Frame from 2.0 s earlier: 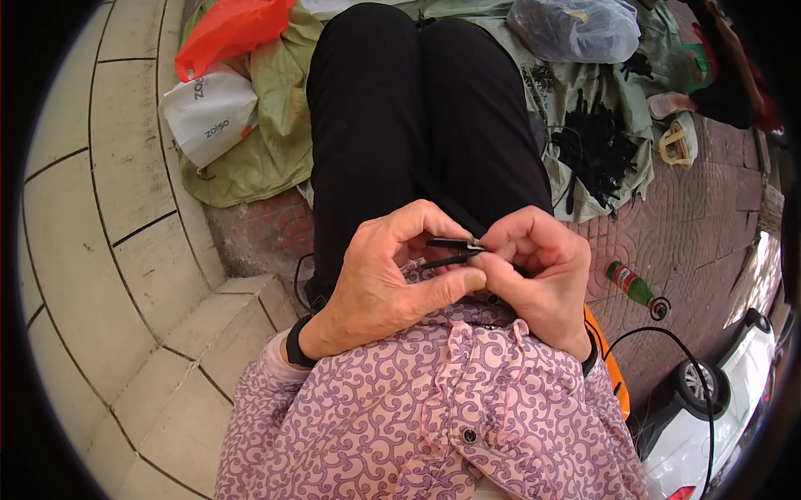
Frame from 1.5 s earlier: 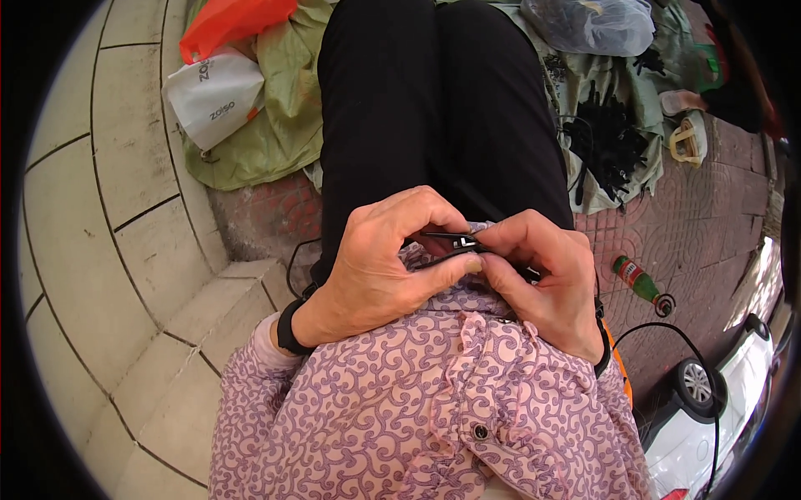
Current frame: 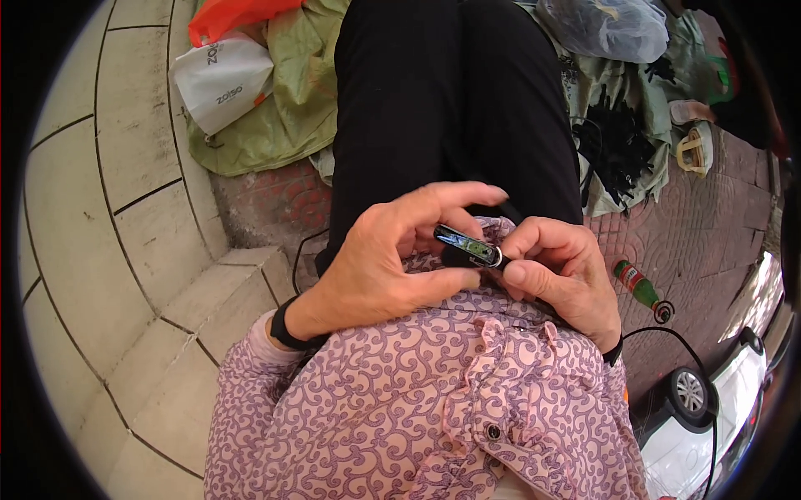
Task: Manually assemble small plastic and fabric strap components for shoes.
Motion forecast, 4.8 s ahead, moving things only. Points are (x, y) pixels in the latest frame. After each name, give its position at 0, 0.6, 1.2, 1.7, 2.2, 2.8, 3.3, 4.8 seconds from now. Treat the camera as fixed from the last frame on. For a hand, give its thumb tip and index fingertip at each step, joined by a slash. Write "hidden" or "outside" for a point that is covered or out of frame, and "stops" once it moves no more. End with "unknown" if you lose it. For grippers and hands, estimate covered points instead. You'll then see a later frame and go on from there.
black strap with metal buckle: (476, 249) (469, 282) (475, 257) (474, 177) (499, 203) (513, 218) (493, 218) (510, 220)
left hand: (470, 281)/(487, 195) (461, 279)/(454, 297) (435, 237)/(437, 250) (492, 219)/(497, 225) (499, 236)/(488, 235) (502, 243)/(488, 245) (509, 247)/(495, 246) (506, 256)/(499, 252)
right hand: (509, 266)/(502, 263) (505, 291)/(500, 288) (516, 275)/(513, 277) (519, 227)/(525, 215) (538, 208)/(521, 197) (527, 237)/(539, 234) (518, 220)/(533, 217) (526, 196)/(515, 198)

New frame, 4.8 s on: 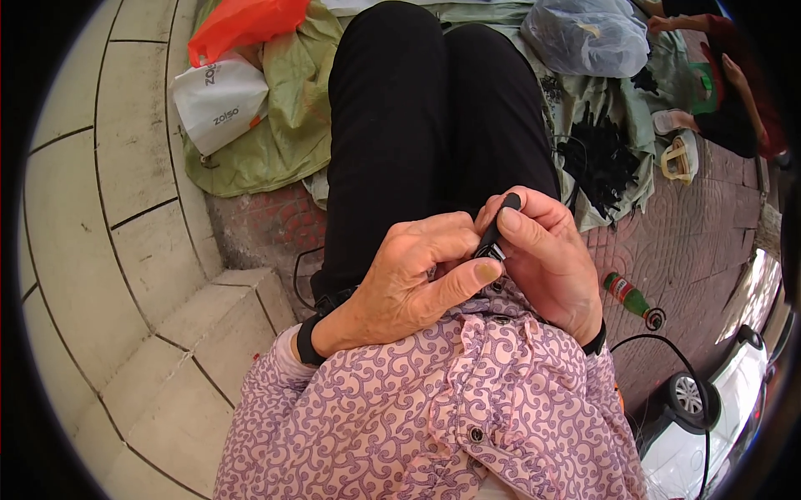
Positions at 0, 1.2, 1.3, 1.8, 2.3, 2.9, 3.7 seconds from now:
black strap with metal buckle: (493, 236) (462, 228) (465, 232) (467, 247) (485, 226) (507, 268) hidden
left hand: (490, 269)/(484, 267) (461, 241)/(465, 265) (475, 254)/(470, 270) (476, 265)/(446, 276) (454, 238)/(464, 261) (461, 270)/(456, 281) (451, 231)/(461, 205)
right hand: (507, 213)/(497, 216) (484, 240)/(479, 224) (489, 238)/(480, 225) (483, 248)/(484, 246) (512, 220)/(518, 212) (532, 281)/(543, 252) (628, 193)/(634, 193)

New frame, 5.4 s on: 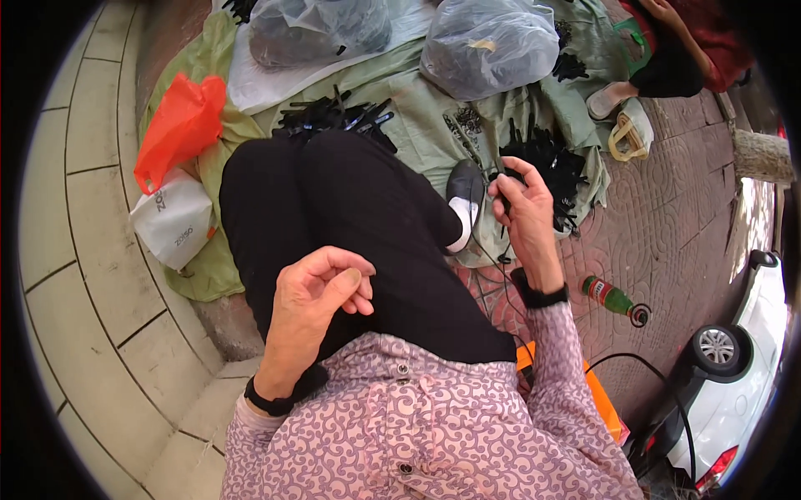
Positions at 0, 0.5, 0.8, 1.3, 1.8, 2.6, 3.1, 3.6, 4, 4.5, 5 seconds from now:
black shoe strap: (506, 187) (469, 125) (469, 130) (489, 142) (364, 312) (392, 313) (397, 314) (402, 310) (412, 284) (414, 276) (395, 295)
handful of small metal buckles: (471, 122) (471, 122) (463, 127) (473, 131) (325, 330) (330, 341) (337, 323) (337, 315) (322, 314) stops
single metal buckle: hidden hidden hidden hidden hidden hidden hidden (365, 302) (379, 293) (363, 287) (360, 291)
left hand: (355, 271)/(369, 273) (367, 270)/(381, 269) (373, 269)/(387, 268) (343, 228)/(389, 236) (320, 288)/(355, 286) (327, 314)/(359, 299) (329, 305)/(366, 263) (331, 286)/(371, 263) (351, 302)/(368, 278) (353, 290)/(358, 281) (358, 307)/(363, 302)
right hand: (500, 178)/(501, 168) (462, 124)/(475, 117) (464, 128)/(468, 123) (468, 141)/(473, 129) (376, 336)/(351, 322) (390, 319)/(383, 303) (382, 324)/(366, 302) (381, 308)/(376, 299) (392, 296)/(385, 291) (377, 290)/(377, 287) (371, 306)/(379, 303)

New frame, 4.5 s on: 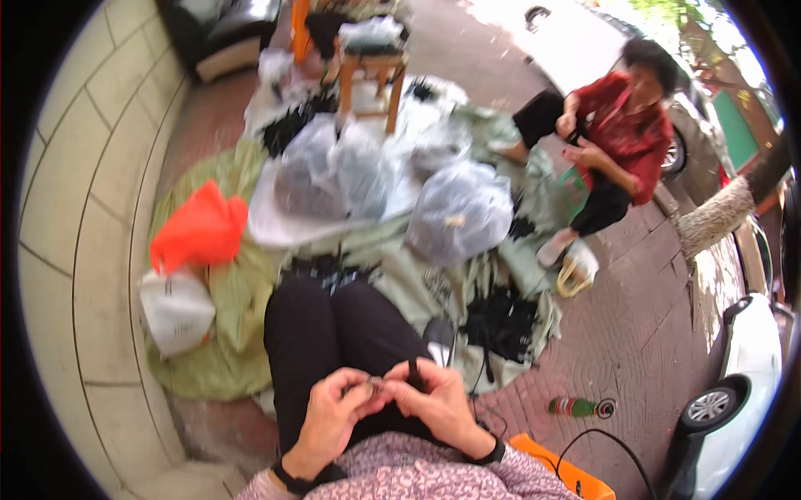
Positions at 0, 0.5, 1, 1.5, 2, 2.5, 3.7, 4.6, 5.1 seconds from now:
black shoe strap: (416, 375) (400, 391) (406, 381) (427, 381) (406, 402) (408, 414) (398, 449) (399, 478) (398, 469)
handful of small metal buckles: (348, 396) (347, 395) (347, 394) (353, 387) (351, 399) (358, 407) (349, 453) (351, 483) (349, 471)
single metal buckle: (377, 384) (375, 386) (373, 389) (384, 385) (387, 397) (393, 404) (388, 450) (389, 463) (389, 470)
left hand: (369, 386)/(371, 382) (368, 402)/(372, 400) (367, 392)/(366, 381) (376, 383)/(378, 373) (376, 398)/(382, 381) (384, 409)/(393, 392) (380, 446)/(373, 458) (384, 475)/(380, 489) (380, 462)/(379, 479)
right hand: (389, 385)/(388, 384) (383, 397)/(387, 398) (388, 389)/(387, 393) (419, 387)/(407, 388) (415, 401)/(408, 404) (416, 411)/(410, 412) (389, 459)/(391, 446) (396, 486)/(402, 474) (400, 480)/(404, 465)

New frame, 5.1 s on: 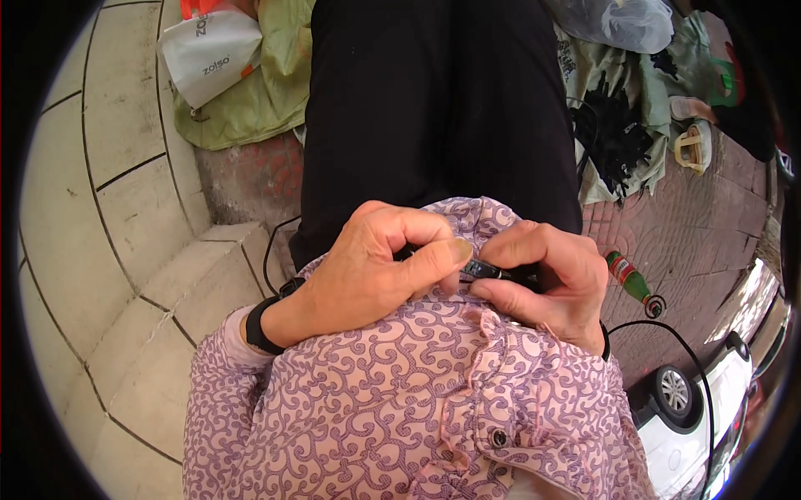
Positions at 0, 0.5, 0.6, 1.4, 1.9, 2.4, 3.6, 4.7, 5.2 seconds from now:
black shoe strap: (486, 270) (594, 179) (600, 176) (590, 173) (589, 166) (576, 169) (583, 164) (569, 126) (563, 124)
handful of small metal buckles: (404, 252) (448, 204) (458, 193) (534, 109) (534, 109) (527, 115) hidden hidden hidden
single metal buckle: (471, 267) (592, 171) (602, 168) (592, 165) (595, 161) (578, 174) (588, 173) hidden hidden
left hand: (464, 249)/(446, 278) (538, 137)/(540, 172) (562, 143)/(563, 171) (599, 126)/(588, 125) (594, 112)/(561, 138) (586, 117)/(545, 147) (586, 106)/(559, 149) (573, 101)/(554, 116) (572, 98)/(551, 114)
right hand: (478, 290)/(497, 267) (614, 170)/(580, 160) (625, 166)/(592, 152) (610, 152)/(582, 153) (597, 182)/(597, 153) (570, 189)/(586, 171) (586, 182)/(593, 164) (582, 145)/(580, 127) (578, 138)/(576, 123)

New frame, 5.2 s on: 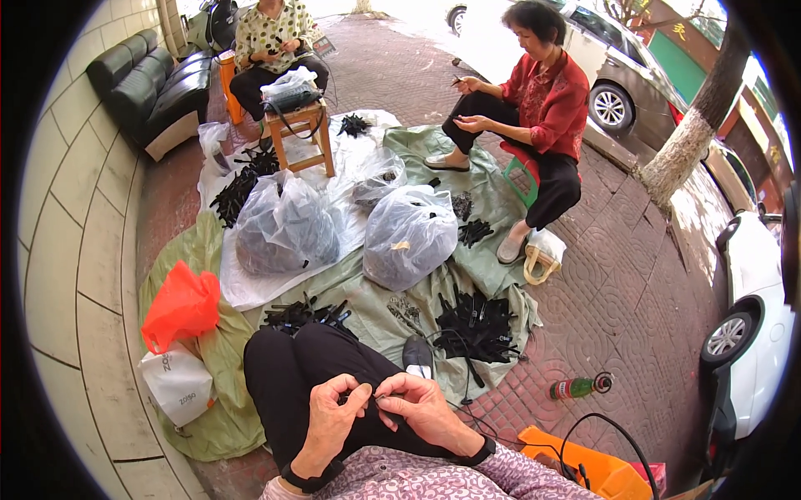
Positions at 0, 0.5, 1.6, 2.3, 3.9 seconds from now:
black shoe strap: (373, 400) (469, 277) (480, 209) (480, 195) (474, 172)
left hand: (369, 386)/(366, 399) (330, 360)/(342, 372) (368, 339)/(374, 356) (378, 334)/(383, 352) (377, 331)/(383, 349)
right hand: (384, 401)/(379, 395) (468, 260)/(469, 251) (483, 217)/(486, 211) (484, 202)/(486, 198) (481, 179)/(481, 174)

